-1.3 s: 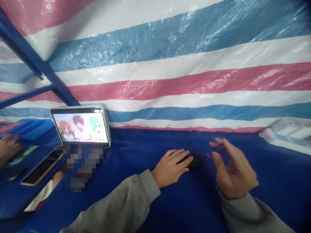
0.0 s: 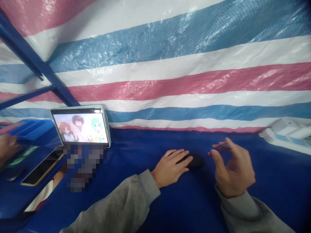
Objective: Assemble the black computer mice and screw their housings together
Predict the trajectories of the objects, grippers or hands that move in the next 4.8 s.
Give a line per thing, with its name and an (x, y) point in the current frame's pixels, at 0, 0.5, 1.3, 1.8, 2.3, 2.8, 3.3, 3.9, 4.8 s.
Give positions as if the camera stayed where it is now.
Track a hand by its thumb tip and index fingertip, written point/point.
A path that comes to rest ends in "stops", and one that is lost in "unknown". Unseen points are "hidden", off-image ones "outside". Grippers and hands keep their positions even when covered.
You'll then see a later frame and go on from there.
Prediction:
right hand: (212, 151)/(226, 140) (215, 152)/(229, 141) (210, 153)/(222, 139) (211, 152)/(223, 140) (209, 153)/(220, 139) (212, 152)/(224, 139) (211, 152)/(222, 137) stops

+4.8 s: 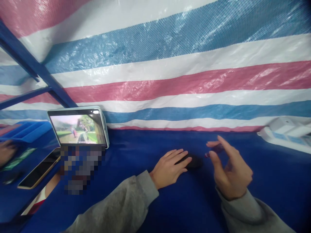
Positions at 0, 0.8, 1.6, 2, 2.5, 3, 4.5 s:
right hand: (210, 152)/(218, 137) (212, 151)/(220, 138) (211, 152)/(221, 138) (212, 152)/(220, 139) (209, 153)/(218, 140) (211, 153)/(218, 139) (211, 153)/(227, 139)

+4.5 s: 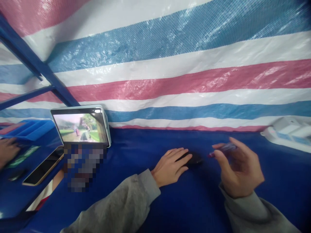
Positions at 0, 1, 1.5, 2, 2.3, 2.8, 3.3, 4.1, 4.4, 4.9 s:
small screwdriver with red and blue handle: (218, 151) (193, 177) stops
black mouse top shell: hidden (184, 153) (188, 159) (188, 159) (189, 156) (190, 151) (187, 147) (187, 146) (184, 143) (184, 143)
black mouse base: (190, 159) (185, 159) hidden hidden hidden (188, 163) (188, 165) (192, 166) (190, 166) (189, 164)
green and brown circuit board: hidden hidden hidden hidden hidden (186, 162) (186, 162) (186, 162) (192, 157) (192, 151)
left hand: (187, 168)/(193, 156) (181, 153)/(181, 147) (185, 159)/(185, 149) (182, 172)/(186, 149) (186, 165)/(184, 147) (180, 153)/(181, 144) (178, 152)/(177, 139) (185, 163)/(184, 158) (188, 160)/(187, 151) (187, 156)/(186, 142)
right hand: (213, 152)/(230, 138) (196, 176)/(194, 175) (190, 166)/(187, 151) (191, 165)/(189, 151) (193, 161)/(190, 150) (197, 155)/(194, 145) (200, 152)/(194, 143) (202, 152)/(198, 144) (193, 161)/(192, 148) (197, 157)/(198, 145)

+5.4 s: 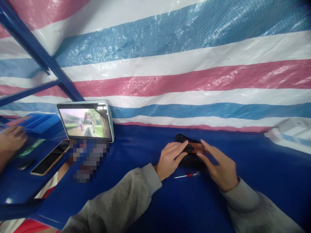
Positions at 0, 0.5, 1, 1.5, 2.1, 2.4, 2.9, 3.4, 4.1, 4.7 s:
green and brown circuit board: (195, 148) (195, 148) (195, 148) (194, 149) (193, 149) (193, 150) (195, 149) (194, 151) (188, 157) (188, 158)
left hand: (187, 154)/(189, 142) (187, 154)/(188, 141) (188, 154)/(189, 141) (189, 155)/(188, 143) (188, 154)/(187, 143) (189, 155)/(188, 143) (189, 156)/(190, 144) (190, 156)/(191, 146) (184, 160)/(186, 155) (185, 161)/(186, 156)
right hand: (200, 154)/(201, 141) (202, 155)/(202, 142) (203, 154)/(204, 164) (201, 155)/(201, 144) (199, 156)/(200, 144) (199, 156)/(200, 145) (201, 155)/(202, 146) (201, 155)/(202, 163) (208, 150)/(204, 156) (207, 150)/(204, 158)

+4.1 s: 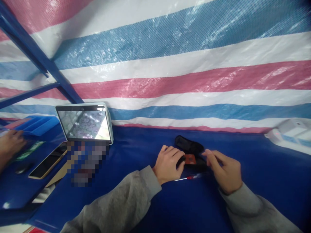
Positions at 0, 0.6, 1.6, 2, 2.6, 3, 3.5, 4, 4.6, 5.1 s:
black mouse top shell: (189, 144) (189, 144) (189, 144) (189, 144) (189, 144) (189, 145) (194, 141) (193, 152) (192, 156) (191, 159)
green and brown circuit board: (188, 159) (188, 161) (188, 161) (185, 152) (187, 161) (187, 161) (187, 160) (190, 162) hidden hidden
left hand: (184, 162)/(186, 157) (184, 163)/(186, 158) (184, 163)/(186, 158) (179, 156)/(181, 151) (183, 163)/(185, 158) (183, 163)/(185, 159) (184, 160)/(186, 155) (188, 160)/(185, 140) (191, 171)/(187, 142) (187, 169)/(187, 144)
right hand: (207, 152)/(204, 159) (207, 152)/(204, 160) (206, 152)/(203, 159) (207, 152)/(204, 160) (207, 152)/(204, 160) (202, 154)/(200, 151) (204, 150)/(205, 149) (205, 150)/(203, 149) (196, 164)/(194, 147) (194, 165)/(187, 151)

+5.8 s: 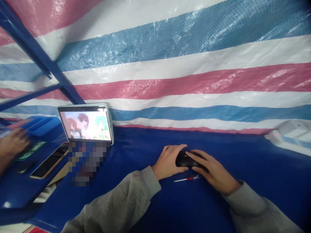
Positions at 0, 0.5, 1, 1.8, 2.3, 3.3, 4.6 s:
small screwdriver with red and blue handle: (193, 178) (193, 178) (193, 178) (194, 175) (195, 155) (198, 154) (206, 155)
black mouse base: hidden (191, 162) (190, 161) (186, 154) stops
left hand: (187, 169)/(187, 146) (188, 162)/(184, 144) (192, 168)/(193, 153) (178, 148)/(183, 143) (172, 146)/(177, 146) (178, 145)/(179, 146) (185, 155)/(186, 152)
right hand: (194, 166)/(187, 153) (198, 162)/(192, 149) (197, 156)/(195, 149) (198, 174)/(197, 174) (202, 159)/(200, 156) (203, 158)/(201, 154) (207, 156)/(208, 152)

